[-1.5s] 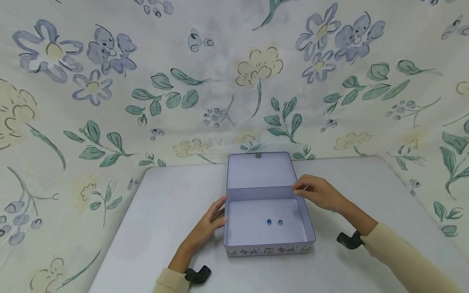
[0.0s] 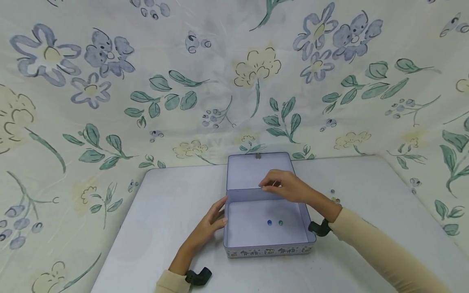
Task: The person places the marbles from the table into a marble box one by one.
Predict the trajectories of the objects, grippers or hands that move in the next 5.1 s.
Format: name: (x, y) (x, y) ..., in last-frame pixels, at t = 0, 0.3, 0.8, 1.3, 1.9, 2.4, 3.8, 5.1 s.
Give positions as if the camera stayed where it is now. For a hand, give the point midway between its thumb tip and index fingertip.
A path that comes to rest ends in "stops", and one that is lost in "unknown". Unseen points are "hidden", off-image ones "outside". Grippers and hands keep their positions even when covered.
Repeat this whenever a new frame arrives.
green glass marble: (261, 187) (257, 190) (252, 191) (252, 193) (252, 196) (251, 203) hidden hidden
right hand: (250, 188) (246, 189) (240, 191) (240, 193) (239, 194) (238, 202) (240, 217) (241, 219)

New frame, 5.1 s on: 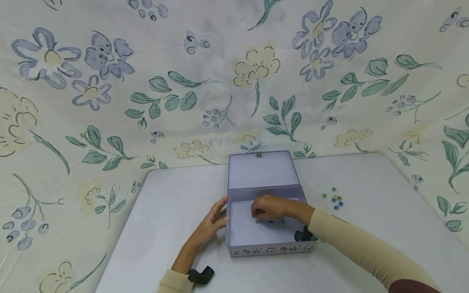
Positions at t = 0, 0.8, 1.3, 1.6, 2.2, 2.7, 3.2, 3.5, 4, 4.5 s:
right hand: (242, 218) (237, 210) (249, 198) (264, 190) (299, 184) (321, 195) (324, 203) (324, 205) (322, 208) (322, 208)

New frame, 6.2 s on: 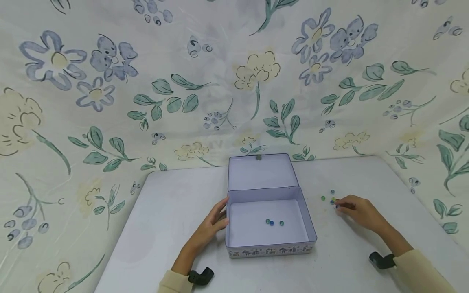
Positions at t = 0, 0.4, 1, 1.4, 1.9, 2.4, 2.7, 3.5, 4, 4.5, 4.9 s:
blue glass marble: (336, 206) (335, 203) (327, 199) (321, 198) (312, 194) (298, 191) (292, 190) (280, 188) (266, 186) (257, 193) (253, 201)
right hand: (324, 207) (323, 204) (315, 200) (308, 198) (299, 194) (286, 190) (280, 191) (268, 189) (253, 187) (246, 193) (241, 201)

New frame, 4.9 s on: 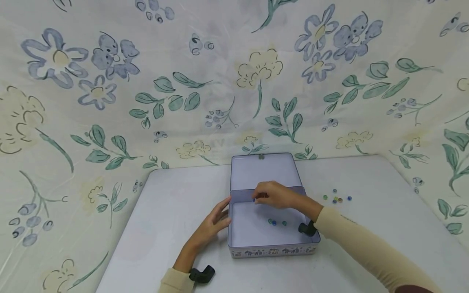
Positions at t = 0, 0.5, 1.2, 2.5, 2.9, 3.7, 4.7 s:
blue glass marble: (254, 200) (251, 205) (251, 206) (254, 217) (255, 218) stops
right hand: (242, 200) (239, 206) (238, 207) (242, 216) (242, 218) (241, 212) (287, 188)

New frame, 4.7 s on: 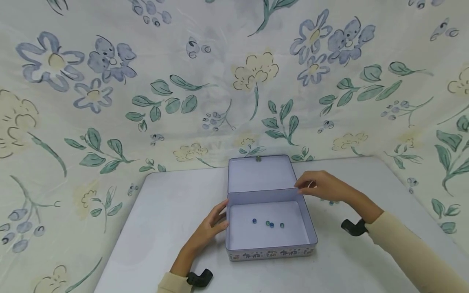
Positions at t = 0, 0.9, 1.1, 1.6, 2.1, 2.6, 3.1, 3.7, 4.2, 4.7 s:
right hand: (284, 190) (330, 191) (333, 193) stops

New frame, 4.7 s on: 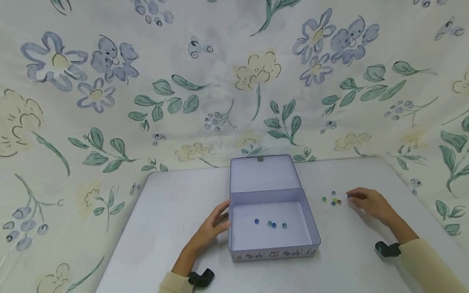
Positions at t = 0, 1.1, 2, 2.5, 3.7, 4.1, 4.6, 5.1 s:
blue glass marble: (349, 196) (321, 186) (286, 181) (272, 184) (259, 197) (256, 204) (251, 209) (252, 212)
right hand: (333, 196) (308, 186) (274, 181) (260, 184) (246, 199) (242, 204) (239, 211) (239, 212)

